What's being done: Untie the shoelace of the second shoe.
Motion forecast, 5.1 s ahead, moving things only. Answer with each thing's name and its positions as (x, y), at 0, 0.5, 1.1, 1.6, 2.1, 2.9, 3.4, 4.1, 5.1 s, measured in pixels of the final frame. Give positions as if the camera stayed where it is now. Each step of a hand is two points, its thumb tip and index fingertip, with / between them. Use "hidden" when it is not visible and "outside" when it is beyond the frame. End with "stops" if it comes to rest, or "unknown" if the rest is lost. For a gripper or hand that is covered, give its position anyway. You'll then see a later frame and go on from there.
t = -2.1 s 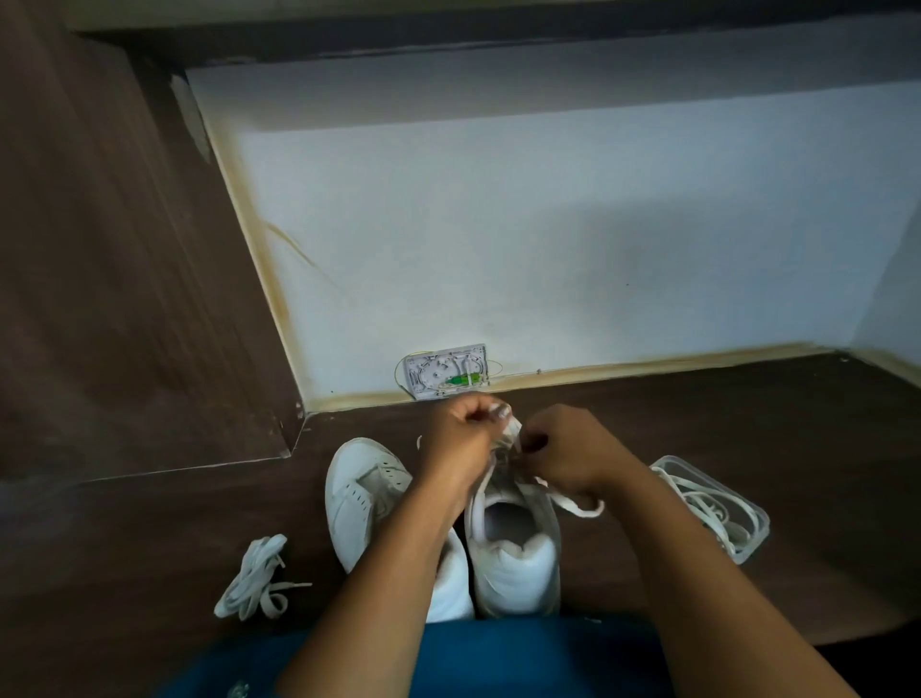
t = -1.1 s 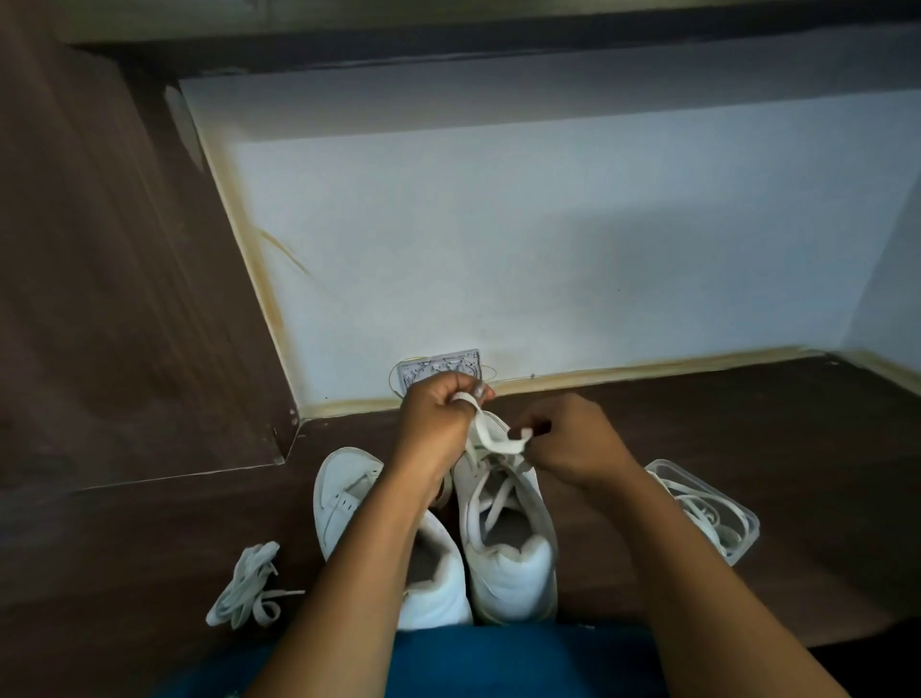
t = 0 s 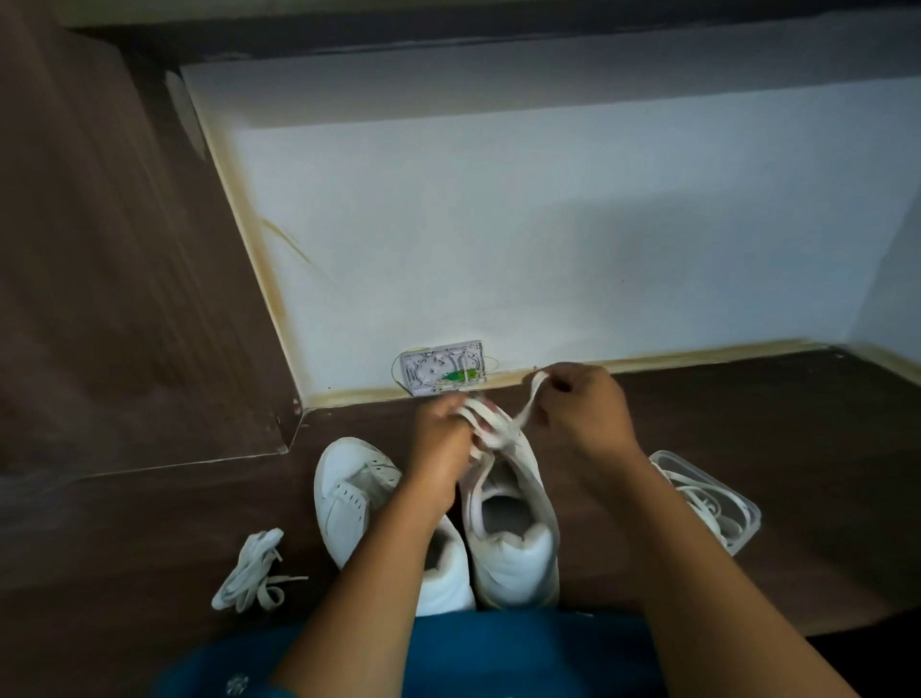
white shoelace: (507, 425) (495, 435) (480, 438) (490, 427) (501, 426) (484, 394) (513, 440) (496, 459) (479, 435)
left hand: (470, 424)/(494, 404) (504, 466)/(497, 418) (459, 449)/(480, 439) (504, 399)/(506, 409) (487, 442)/(499, 436) (486, 362)/(497, 370) (478, 467)/(489, 460) (456, 472)/(497, 479) (470, 415)/(471, 411)
right hand: (545, 394)/(526, 401) (498, 443)/(494, 432) (484, 436)/(486, 443) (477, 452)/(480, 458) (491, 406)/(490, 416) (480, 442)/(480, 444) (537, 369)/(520, 376) (510, 450)/(500, 435) (496, 448)/(493, 454)

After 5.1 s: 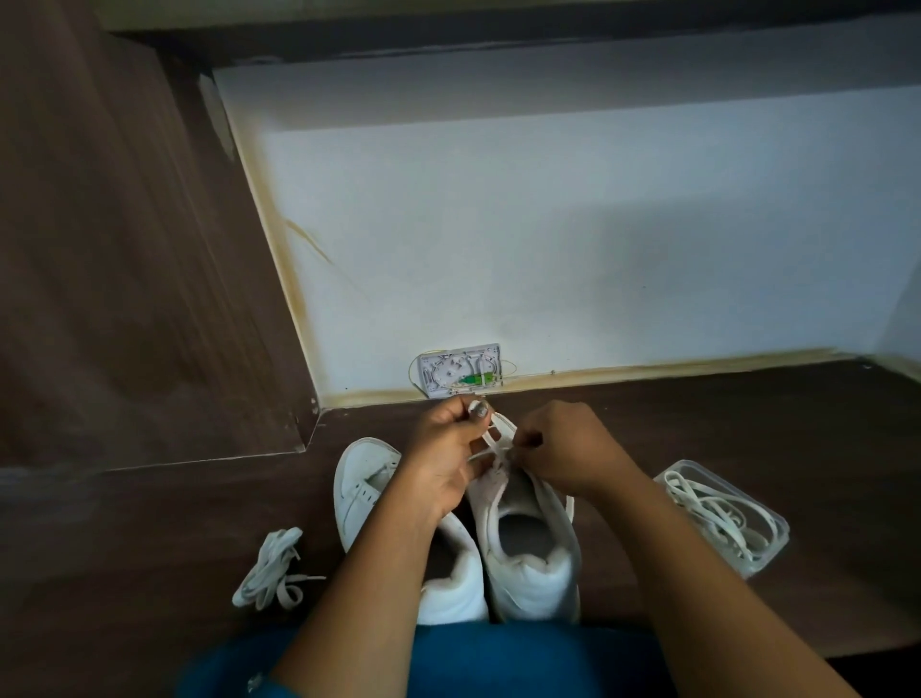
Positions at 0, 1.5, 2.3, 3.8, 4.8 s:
white shoelace: (499, 439) (502, 435) (450, 448) (505, 476) (519, 466)
left hand: (491, 419)/(493, 415) (498, 461)/(516, 442) (434, 365)/(436, 371) (489, 453)/(513, 453) (518, 454)/(524, 452)
right hand: (516, 453)/(513, 459) (510, 429)/(505, 434) (504, 454)/(505, 454) (510, 438)/(523, 439) (520, 423)/(514, 407)

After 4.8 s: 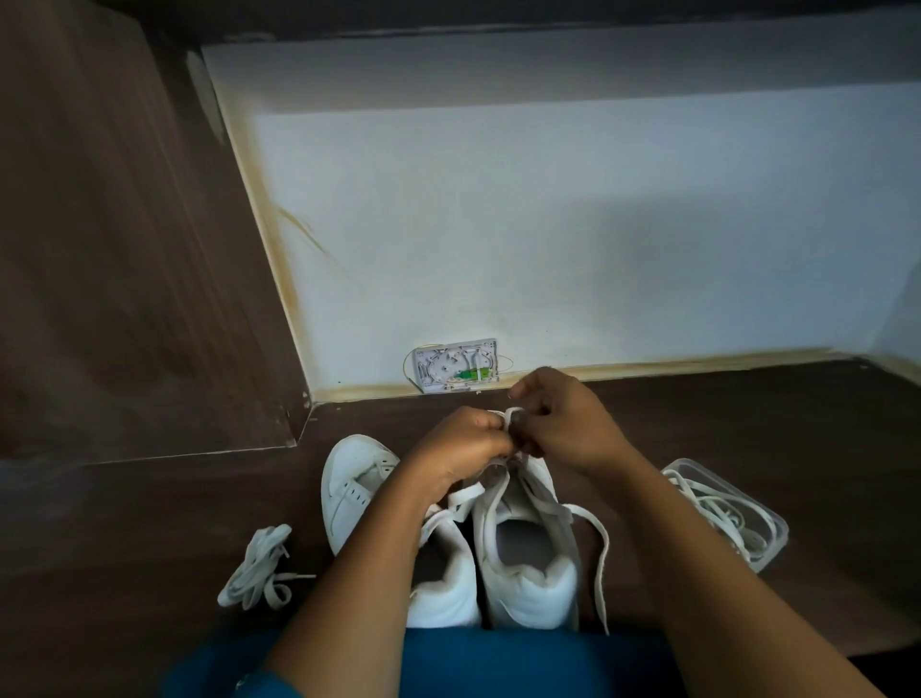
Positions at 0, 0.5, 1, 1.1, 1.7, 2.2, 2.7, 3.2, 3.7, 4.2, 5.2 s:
white shoelace: (515, 463) (513, 459) (514, 450) (511, 437) (521, 444) (509, 453) (506, 463) (503, 462) (502, 451) (510, 445) (518, 425)
left hand: (514, 451)/(521, 449) (519, 391)/(525, 391) (501, 377)/(514, 387) (508, 400)/(514, 408) (499, 421)/(508, 398) (481, 462)/(488, 462) (490, 460)/(488, 469) (488, 442)/(497, 448) (501, 417)/(509, 427) (491, 410)/(492, 408) (498, 446)/(506, 448)
right hand: (517, 420)/(512, 403) (525, 447)/(536, 462) (530, 451)/(526, 459) (537, 416)/(523, 430) (569, 455)/(564, 450) (543, 429)/(533, 428) (521, 440)/(493, 441) (510, 446)/(498, 453) (494, 453)/(494, 452) (506, 422)/(505, 433) (527, 351)/(531, 362)

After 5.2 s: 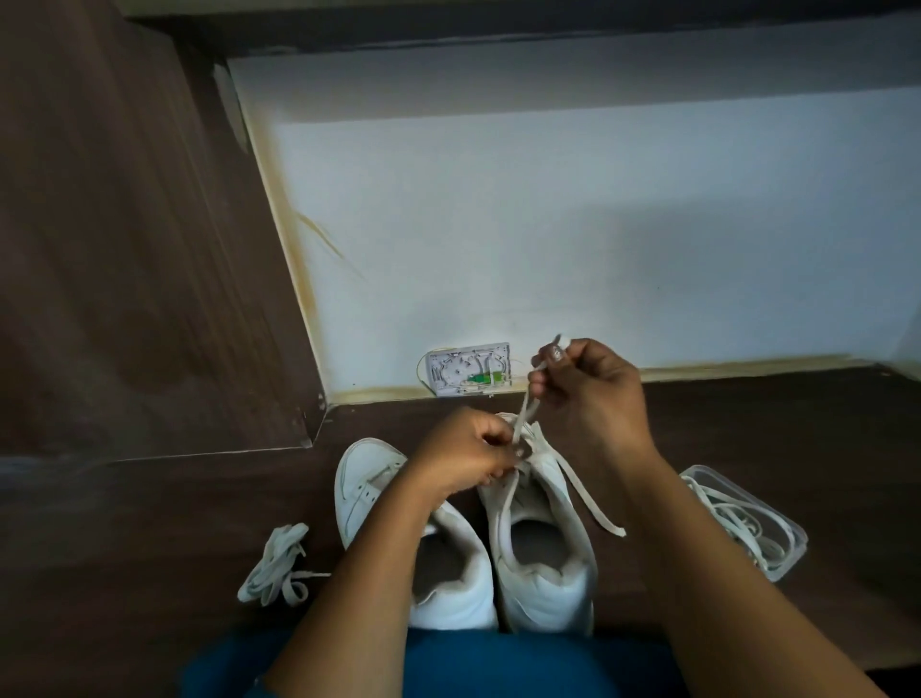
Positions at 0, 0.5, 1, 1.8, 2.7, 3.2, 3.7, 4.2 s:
white shoelace: (532, 429) (536, 430) (541, 448) (520, 453) (527, 456) (520, 427) (522, 427) (508, 426)
left hand: (513, 449)/(521, 452) (466, 348)/(483, 351) (521, 457)/(524, 465) (515, 464)/(524, 455) (533, 411)/(541, 413) (526, 385)/(527, 381) (501, 435)/(519, 443) (488, 446)/(501, 425)
right hand: (542, 355)/(546, 367) (524, 363)/(523, 377) (528, 461)/(523, 439) (509, 464)/(508, 467) (513, 450)/(507, 454) (513, 436)/(516, 450) (516, 411)/(528, 428) (506, 429)/(505, 442)

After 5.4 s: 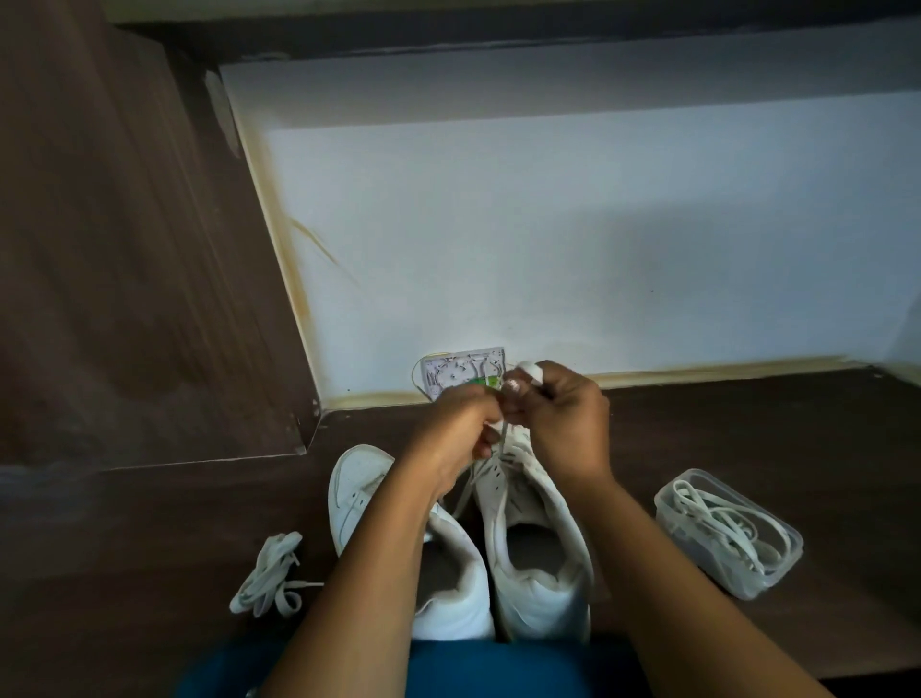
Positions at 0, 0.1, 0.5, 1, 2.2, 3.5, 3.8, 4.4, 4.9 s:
white shoelace: (507, 429) (521, 420) (522, 427) (533, 411) (498, 437) (500, 438) (456, 442) (458, 431) (511, 453)
left hand: (500, 419)/(515, 416) (501, 451)/(526, 455) (497, 404)/(514, 424) (511, 476)/(512, 467) (488, 415)/(481, 431) (487, 405)/(494, 406) (391, 356)/(386, 360) (423, 368)/(434, 363) (500, 465)/(495, 449)
right hand: (509, 384)/(507, 396) (527, 363)/(522, 369) (516, 464)/(502, 453) (531, 426)/(517, 426) (519, 447)/(513, 450) (502, 438)/(499, 427) (507, 457)/(500, 458) (526, 454)/(520, 452) (508, 459)/(486, 446)

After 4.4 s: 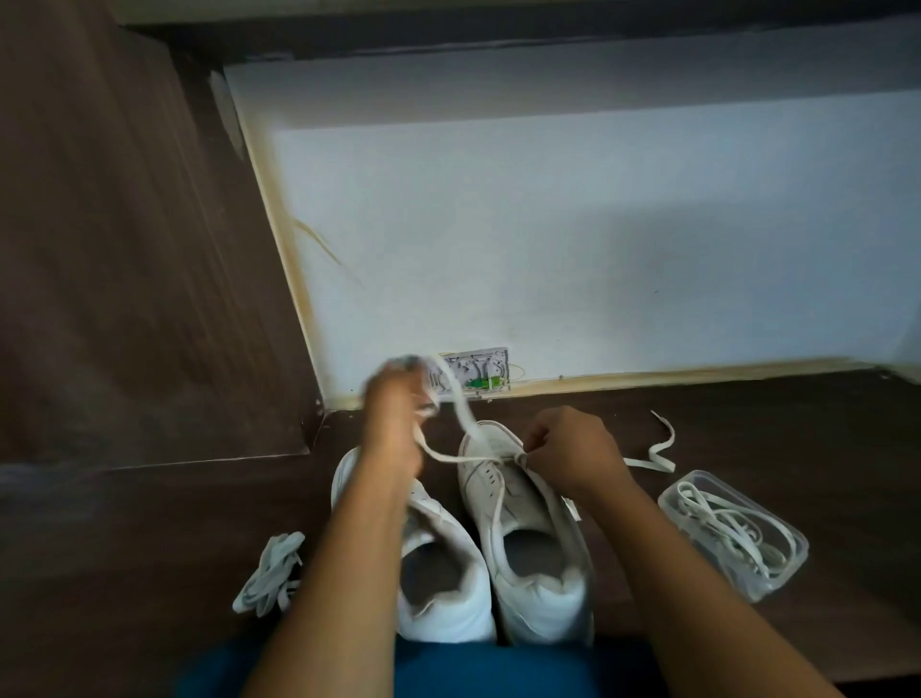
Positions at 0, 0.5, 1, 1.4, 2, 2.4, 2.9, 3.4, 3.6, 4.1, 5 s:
white shoelace: (460, 432) (514, 454) (501, 454) (502, 438) (504, 453) (511, 449) (516, 437) (498, 428) (525, 434) (497, 424) (507, 424)
white sneaker: (530, 544) (535, 545) (532, 547) (533, 548) (537, 550) stops
left hand: (425, 368)/(437, 363) (502, 466)/(497, 450) (482, 465)/(488, 468) (494, 458)/(506, 458) (503, 436)/(502, 451) (505, 413)/(506, 430) (516, 450)/(523, 443) (495, 424)/(507, 419) (509, 455)/(527, 446) (493, 414)/(503, 400) (457, 392)/(475, 363)
right hand: (529, 455)/(523, 453) (511, 460)/(488, 447) (506, 448)/(499, 453) (510, 446)/(499, 430) (517, 478)/(515, 474) (532, 440)/(513, 439) (525, 390)/(515, 402) (523, 411)/(503, 418) (534, 363)/(525, 374) (507, 436)/(505, 448) (541, 400)/(533, 417)

